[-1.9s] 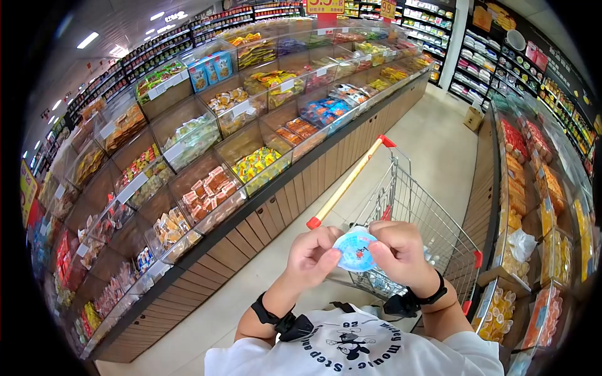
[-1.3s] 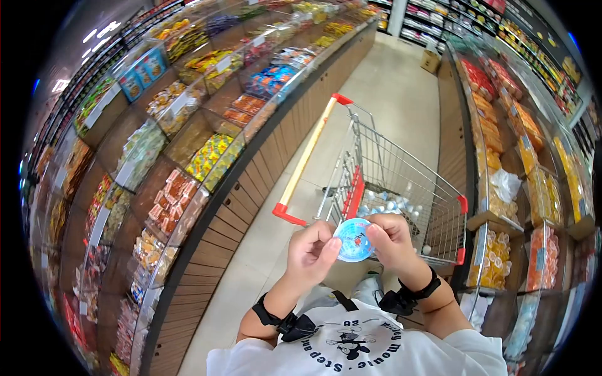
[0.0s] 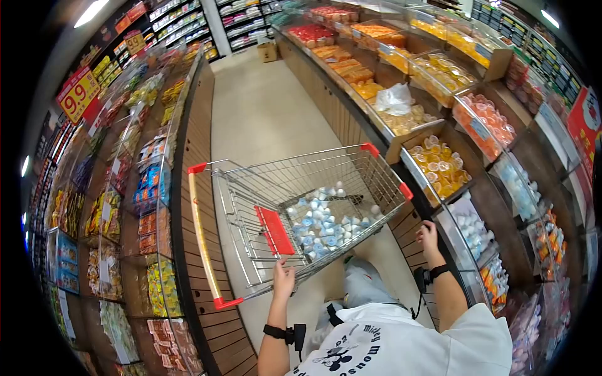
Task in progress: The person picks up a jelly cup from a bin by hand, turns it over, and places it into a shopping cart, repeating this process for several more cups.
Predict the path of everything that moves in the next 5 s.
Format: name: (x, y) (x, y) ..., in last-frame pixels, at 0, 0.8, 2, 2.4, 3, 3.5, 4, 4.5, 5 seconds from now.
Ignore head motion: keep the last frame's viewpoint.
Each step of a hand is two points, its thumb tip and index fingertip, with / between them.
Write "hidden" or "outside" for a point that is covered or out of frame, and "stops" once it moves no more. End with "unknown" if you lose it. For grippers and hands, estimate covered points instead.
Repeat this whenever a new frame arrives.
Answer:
white jelly cup with blue lid: hidden hidden hidden (329, 211) (292, 245) (307, 257) (386, 217) (443, 170) (477, 223)
left hand: (292, 268)/(285, 261) (295, 253)/(292, 250) (296, 254)/(295, 250) (299, 252)/(298, 248) (282, 245)/(280, 251) (291, 253)/(291, 262) (373, 212)/(368, 224) (438, 171)/(437, 173) (434, 202)/(430, 202)
right hand: (423, 226)/(424, 222) (353, 209)/(347, 207) (348, 216)/(350, 218) (332, 212)/(337, 214) (300, 243)/(304, 252) (313, 253)/(322, 258) (394, 212)/(399, 221) (445, 165)/(447, 177) (480, 223)/(476, 226)

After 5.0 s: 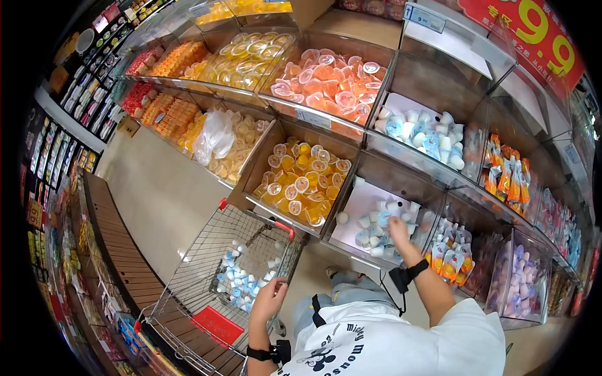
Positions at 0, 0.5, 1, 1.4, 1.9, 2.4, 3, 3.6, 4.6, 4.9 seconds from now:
white jelly cup with blue lid: hidden hidden hidden hidden hidden hidden (256, 265) (175, 311) outside outside
left hand: (286, 287)/(284, 283) (239, 313)/(240, 310) (231, 336)/(230, 335) (225, 334)/(226, 334) (235, 319)/(235, 318) (233, 310)/(233, 309) (230, 304)/(229, 304) (177, 318)/(179, 322) outside outside
right hand: (388, 218)/(386, 221) (380, 213)/(379, 214) (259, 279)/(263, 277) (251, 283)/(256, 281) (263, 258)/(268, 259) (261, 259)/(267, 259) (253, 262)/(259, 263) (171, 306)/(181, 306) outside outside

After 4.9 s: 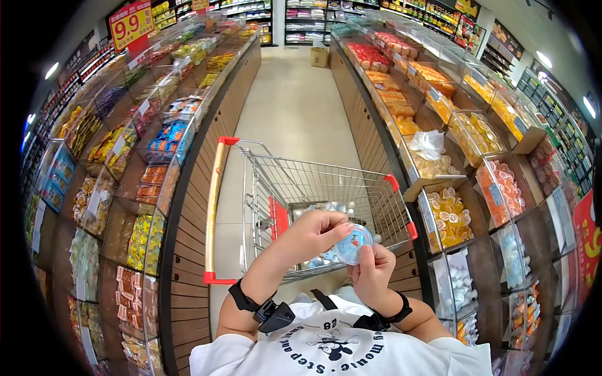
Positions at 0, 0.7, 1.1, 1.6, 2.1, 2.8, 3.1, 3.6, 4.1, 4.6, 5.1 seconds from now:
white jelly cup with blue lid: (354, 244) (372, 224) (459, 276) hidden hidden hidden hidden hidden hidden hidden hidden
white jelly cup with blue lid: (350, 213) (350, 213) (350, 213) (350, 213) (346, 212) (339, 210) (340, 207) (319, 256) (316, 282) (313, 297) (339, 261)
left hand: (352, 227)/(336, 243) (370, 211)/(367, 222) (329, 238)/(328, 246) (323, 228)/(323, 231) (320, 248)/(317, 248) (327, 231)/(328, 232) (339, 197)/(340, 201) (311, 255)/(308, 269) (297, 293)/(296, 302) (295, 321)/(292, 325) (340, 257)/(337, 267)
right hand: (362, 246)/(360, 267) (381, 225)/(373, 240) (463, 276)/(459, 277) (416, 213)/(415, 212) (354, 207)/(353, 204) (342, 208)/(343, 202) (352, 203)/(348, 191) (333, 247)/(336, 255) (329, 280)/(332, 290) (326, 301)/(335, 304) (364, 261)/(362, 271)

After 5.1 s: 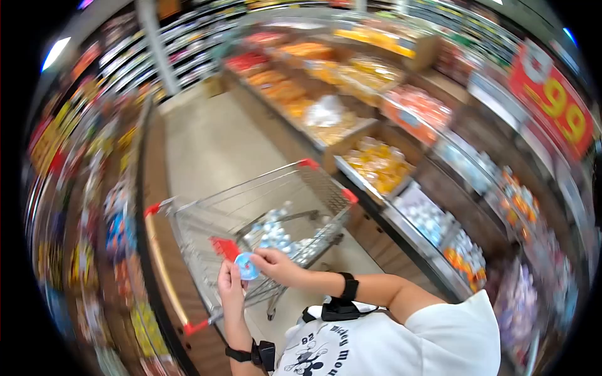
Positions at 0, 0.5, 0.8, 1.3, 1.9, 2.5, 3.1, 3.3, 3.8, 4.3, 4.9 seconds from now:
white jelly cup with blue lid: (246, 266) (439, 221) hidden hidden hidden hidden hidden hidden hidden hidden hidden
white jelly cup with blue lid: (288, 204) (288, 204) (288, 204) (288, 204) (276, 225) (257, 260) (253, 271) (258, 266) (263, 246) (252, 251) (320, 222)
left hand: (233, 264)/(239, 272) (263, 259)/(267, 260) (242, 264)/(243, 264) (259, 261)/(250, 253) (259, 270)/(255, 264) (223, 242)/(227, 244) (188, 274)/(191, 283) (189, 268)/(193, 277) (193, 248)/(197, 260) (184, 255)/(189, 266) (261, 249)/(261, 250)
right hand: (251, 258)/(260, 267) (433, 218)/(428, 221) (392, 191)/(394, 192) (296, 210)/(299, 211) (290, 212)/(289, 208) (237, 236)/(232, 227) (206, 267)/(213, 275) (205, 261)/(213, 273) (218, 238)/(219, 252) (208, 245)/(207, 256) (324, 211)/(319, 217)

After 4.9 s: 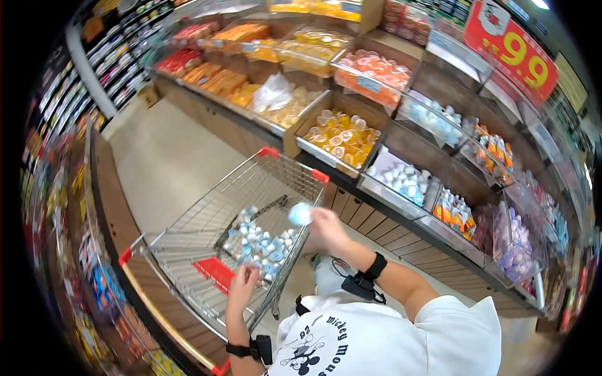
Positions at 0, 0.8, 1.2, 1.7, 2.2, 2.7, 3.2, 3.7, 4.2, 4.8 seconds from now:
white jelly cup with blue lid: hidden hidden hidden (251, 211) (234, 212) (216, 188) (212, 193) (292, 159) (451, 149) (490, 161)
left hand: (257, 271)/(256, 270) (253, 246)/(251, 247) (260, 272)/(257, 271) (259, 274)/(257, 271) (245, 258)/(246, 258) (211, 189)/(207, 198) (205, 198)/(209, 210) (279, 156)/(283, 174) (449, 157)/(447, 168) (488, 167)/(483, 175)
right hand: (313, 210)/(309, 218) (307, 153)/(307, 152) (258, 201)/(260, 199) (250, 208)/(257, 208) (236, 208)/(242, 208) (215, 183)/(224, 178) (215, 193)/(218, 197) (299, 148)/(299, 165) (456, 134)/(444, 147) (498, 150)/(487, 159)

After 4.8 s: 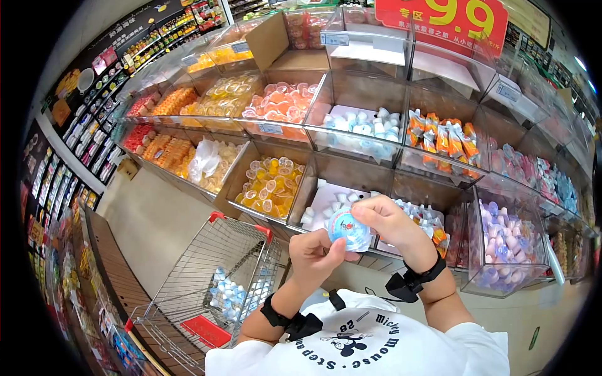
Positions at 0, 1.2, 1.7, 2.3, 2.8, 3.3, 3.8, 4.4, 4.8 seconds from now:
white jelly cup with blue lid: hidden hidden hidden (215, 265) (204, 226) (253, 190) (292, 200) (324, 144) (335, 145)
left hand: (345, 240)/(336, 256) (221, 303)/(223, 304) (209, 275)/(210, 277) (216, 265)/(217, 268) (201, 227)/(203, 232) (243, 188)/(237, 199) (287, 189)/(271, 195) (313, 135)/(308, 149) (328, 128)/(311, 145)
right hand: (358, 210)/(345, 227) (123, 238)/(114, 233) (183, 224)/(181, 217) (218, 253)/(214, 250) (220, 219)/(225, 221) (257, 179)/(269, 193) (300, 183)/(314, 194) (338, 139)/(329, 158) (352, 149)/(341, 167)

